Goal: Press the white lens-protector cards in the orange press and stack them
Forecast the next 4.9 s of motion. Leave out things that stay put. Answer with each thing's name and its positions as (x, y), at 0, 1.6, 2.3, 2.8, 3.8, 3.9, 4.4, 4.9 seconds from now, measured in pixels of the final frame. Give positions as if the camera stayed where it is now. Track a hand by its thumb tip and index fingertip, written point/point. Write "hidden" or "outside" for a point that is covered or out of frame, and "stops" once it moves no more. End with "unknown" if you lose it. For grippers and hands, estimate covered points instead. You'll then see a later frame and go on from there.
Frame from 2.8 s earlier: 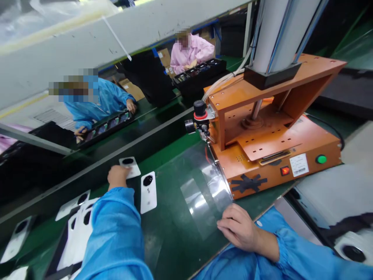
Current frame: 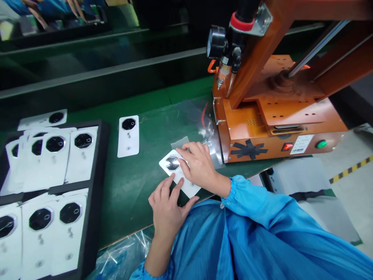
white card with black lens ring: (180, 173) (241, 186) (321, 186) (324, 165) (269, 118) (269, 118) (267, 121) (267, 121)
white card with black lens ring: hidden hidden hidden (311, 122) (278, 195) (280, 193) (286, 180) (294, 198)
right hand: (181, 159)/(177, 152) (295, 225)/(271, 206) (369, 225)/(371, 212) (361, 201)/(357, 186) (293, 124)/(276, 121) (293, 127)/(275, 123) (332, 166)/(331, 151) (271, 201)/(270, 183)

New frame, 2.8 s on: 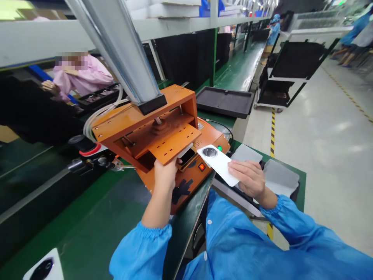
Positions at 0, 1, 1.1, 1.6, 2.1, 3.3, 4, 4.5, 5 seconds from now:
white card with black lens ring: (219, 163) (180, 152) (180, 152) (180, 155) (180, 155) hidden hidden hidden hidden
white card with black lens ring: (184, 152) (192, 220) (190, 217) (199, 197) (209, 207) (240, 203) stops
left hand: (179, 149)/(176, 151) (181, 236)/(186, 236) (180, 233)/(186, 233) (188, 215)/(189, 212) (194, 228)/(196, 223) (119, 255)/(120, 246) (120, 245)/(117, 240) (119, 239)/(116, 234) (120, 238)/(119, 233)
right hand: (238, 175)/(228, 171) (187, 152)/(179, 155) (190, 153)/(179, 157) (232, 154)/(224, 146) (217, 213)/(211, 196) (186, 248)/(177, 253) (121, 242)/(111, 246) (113, 252)/(105, 255) unknown

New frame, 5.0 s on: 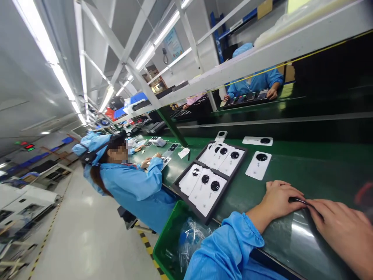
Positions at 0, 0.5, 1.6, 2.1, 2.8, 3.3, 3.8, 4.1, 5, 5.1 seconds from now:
white card with black lens ring: (258, 141) (258, 141) (258, 141) (279, 146) (285, 166) (307, 234) (304, 230) stops
left hand: (305, 204)/(306, 201) (302, 210)/(304, 206) (309, 233)/(309, 205) (283, 151)/(280, 146) (282, 162)/(280, 153) (298, 250)/(290, 224) (305, 268)/(298, 239) (305, 267)/(298, 239) (311, 271)/(303, 239) (312, 278)/(303, 242)

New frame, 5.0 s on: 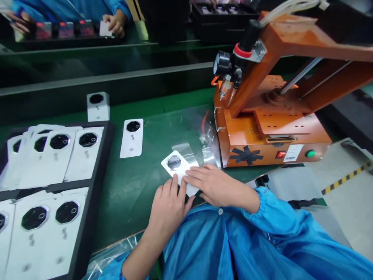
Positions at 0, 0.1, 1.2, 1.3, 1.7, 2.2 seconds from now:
white card with black lens ring: hidden hidden (295, 133) (295, 133) (301, 132) (244, 202)
white card with black lens ring: (182, 173) (182, 173) (316, 203) (340, 198) (352, 142) (306, 128)
left hand: (192, 196)/(184, 179) (193, 199)/(184, 181) (255, 143)/(246, 140) (280, 141)/(264, 134) (306, 134)/(293, 130) (232, 203)/(230, 214)
right hand: (197, 193)/(183, 179) (199, 200)/(185, 181) (313, 226)/(302, 222) (335, 227)/(325, 218) (327, 167)/(317, 156) (283, 137)/(267, 133)

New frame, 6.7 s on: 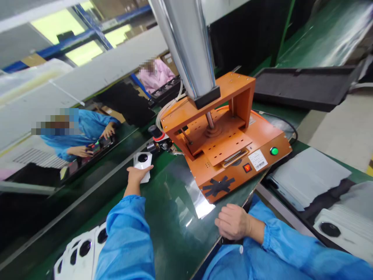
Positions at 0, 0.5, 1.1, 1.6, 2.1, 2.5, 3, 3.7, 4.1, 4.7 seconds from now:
white card with black lens ring: (142, 165) (133, 212) (132, 218) (132, 218) (132, 218) (131, 213) (126, 221) (184, 224) stops
small stack of white cards: (145, 176) (134, 218) (124, 227) stops
left hand: (146, 165)/(140, 165) (144, 212)/(125, 219) (195, 244)/(186, 224) (172, 209)/(171, 204) (173, 216)/(171, 200) (142, 211)/(132, 208) (120, 227)/(112, 226) (196, 248)/(181, 231) (193, 251)/(182, 233) (193, 251)/(182, 232)
right hand: (219, 227)/(218, 223) (218, 224)/(216, 222) (219, 224)/(217, 223) (172, 205)/(171, 204) (176, 213)/(180, 213) (193, 225)/(188, 226) (188, 229)/(185, 231) (173, 205)/(175, 208) (173, 211)/(175, 213) (173, 210)/(177, 212)

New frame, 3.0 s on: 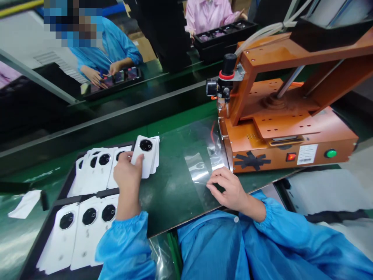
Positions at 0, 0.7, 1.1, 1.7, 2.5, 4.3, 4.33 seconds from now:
white card with black lens ring: (143, 156) (197, 181) (197, 181) (197, 181) (195, 182) (277, 130) (278, 130)
left hand: (140, 157)/(132, 154) (204, 203)/(195, 185) (200, 203)/(196, 186) (200, 203)/(196, 185) (203, 203)/(198, 189) (244, 197)/(246, 202) (245, 195)/(246, 200)
right hand: (211, 185)/(208, 185) (196, 161)/(196, 164) (191, 166)/(193, 169) (191, 165)/(194, 168) (204, 186)/(194, 178) (287, 145)/(274, 138) (292, 145)/(281, 137)

